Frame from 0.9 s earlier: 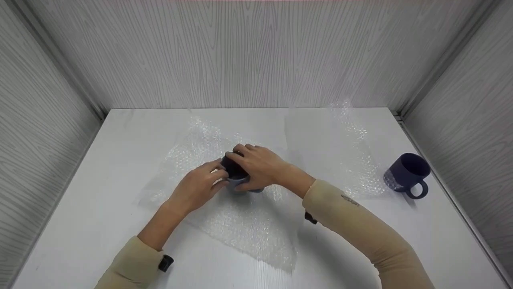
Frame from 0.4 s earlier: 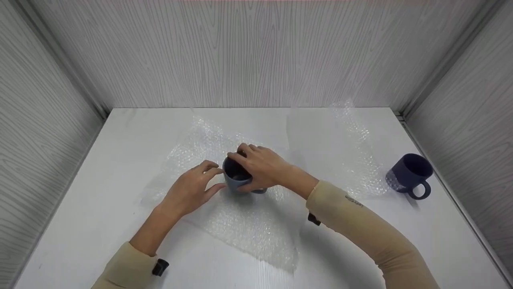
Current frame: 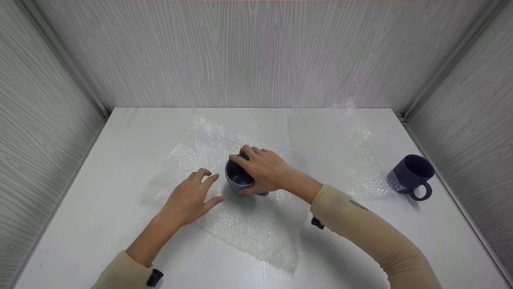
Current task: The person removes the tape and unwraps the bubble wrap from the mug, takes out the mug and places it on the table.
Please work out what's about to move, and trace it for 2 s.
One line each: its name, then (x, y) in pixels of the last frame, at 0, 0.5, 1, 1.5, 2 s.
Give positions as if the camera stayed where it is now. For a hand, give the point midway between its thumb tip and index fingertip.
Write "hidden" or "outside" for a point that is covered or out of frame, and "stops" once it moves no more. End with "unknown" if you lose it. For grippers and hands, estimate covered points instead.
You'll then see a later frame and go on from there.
light blue mug: (242, 174) (246, 170) (260, 165) (282, 166) (306, 166)
left hand: (217, 183) (222, 200) (224, 207) (219, 202) (215, 199)
right hand: (232, 171) (236, 168) (250, 162) (273, 161) (298, 161)

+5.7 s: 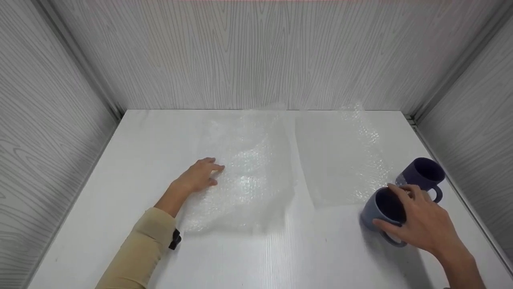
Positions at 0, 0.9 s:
right hand: (377, 199) (329, 180)

